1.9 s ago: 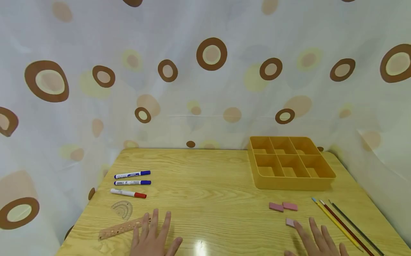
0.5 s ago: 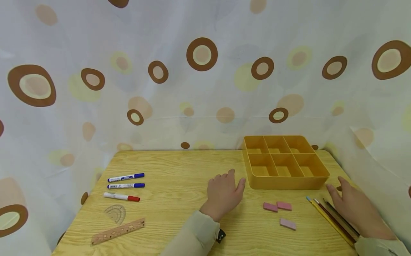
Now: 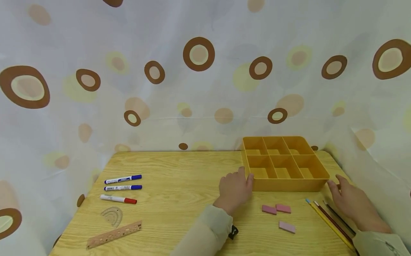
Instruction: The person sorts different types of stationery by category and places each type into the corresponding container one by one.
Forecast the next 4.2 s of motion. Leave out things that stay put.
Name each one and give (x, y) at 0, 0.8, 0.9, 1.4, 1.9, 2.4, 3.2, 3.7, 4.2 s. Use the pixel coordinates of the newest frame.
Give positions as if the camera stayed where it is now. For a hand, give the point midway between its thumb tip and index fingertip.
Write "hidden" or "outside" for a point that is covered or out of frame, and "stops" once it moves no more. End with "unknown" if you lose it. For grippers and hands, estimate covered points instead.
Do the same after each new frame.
yellow six-compartment tray: (283, 163) (283, 162) (283, 162) (282, 162) (275, 163) (267, 163) (253, 164) (244, 164) (234, 164)
left hand: (251, 170) (255, 169) (256, 169) (255, 169) (248, 169) (240, 169) (226, 169) (217, 170) (208, 170)
right hand: (333, 176) (326, 172) (326, 172) (325, 172) (318, 173) (308, 173) (293, 173) (284, 173) (273, 173)

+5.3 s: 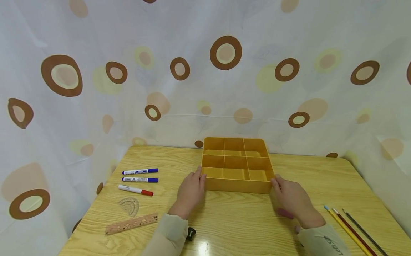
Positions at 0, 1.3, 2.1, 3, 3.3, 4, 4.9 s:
yellow six-compartment tray: (236, 164) (236, 172) (236, 184) (234, 200) (232, 204) stops
left hand: (209, 169) (206, 178) (203, 191) (199, 209) (196, 215) stops
right hand: (275, 176) (275, 186) (277, 202) (279, 225) (279, 229) (279, 231) (303, 226)

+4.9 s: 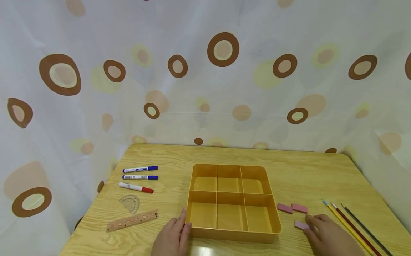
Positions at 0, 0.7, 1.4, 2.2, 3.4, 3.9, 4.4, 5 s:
pale lilac-pink eraser: (302, 225) (300, 225) (297, 223) (281, 212) hidden (257, 215) stops
right hand: (301, 221) (302, 226) (300, 224) (287, 215) (264, 217) (276, 205) (294, 202) (306, 210)

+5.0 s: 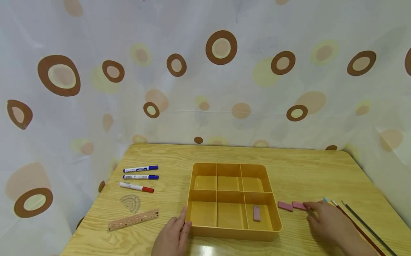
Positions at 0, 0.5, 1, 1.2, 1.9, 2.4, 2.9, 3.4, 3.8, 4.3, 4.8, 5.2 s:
bright pink eraser: (300, 206) (299, 205) (300, 205) (299, 205) (287, 201) (272, 207) (261, 213) (259, 220) (258, 225) stops
right hand: (306, 207) (302, 205) (298, 203) (300, 204) (290, 203) (278, 209) (267, 214) (265, 213) (272, 204) (285, 196) (291, 203) (290, 206)

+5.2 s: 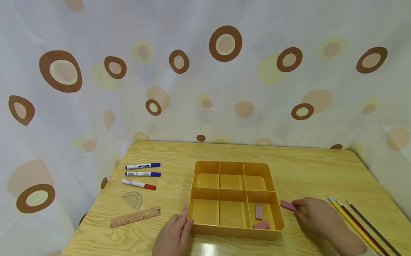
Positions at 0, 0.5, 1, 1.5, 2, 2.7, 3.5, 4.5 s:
dark pink eraser: (288, 206) (288, 205) (291, 204) (282, 201) (263, 213) (270, 225) stops
right hand: (293, 206) (291, 206) (294, 206) (288, 205) (269, 216) (273, 206) (339, 210) (389, 243)

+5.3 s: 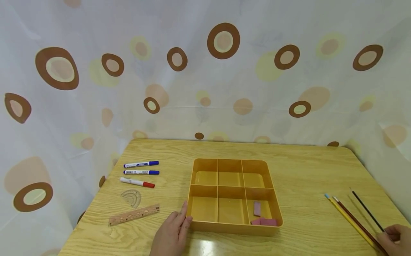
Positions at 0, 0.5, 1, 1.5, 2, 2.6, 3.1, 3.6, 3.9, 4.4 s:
dark green pencil: (373, 217) (340, 198) (305, 188) (280, 190) (260, 205) (250, 221) (249, 221) (246, 222) stops
right hand: (381, 232) (349, 209) (315, 200) (293, 201) (273, 211) (259, 219) (258, 220) unknown

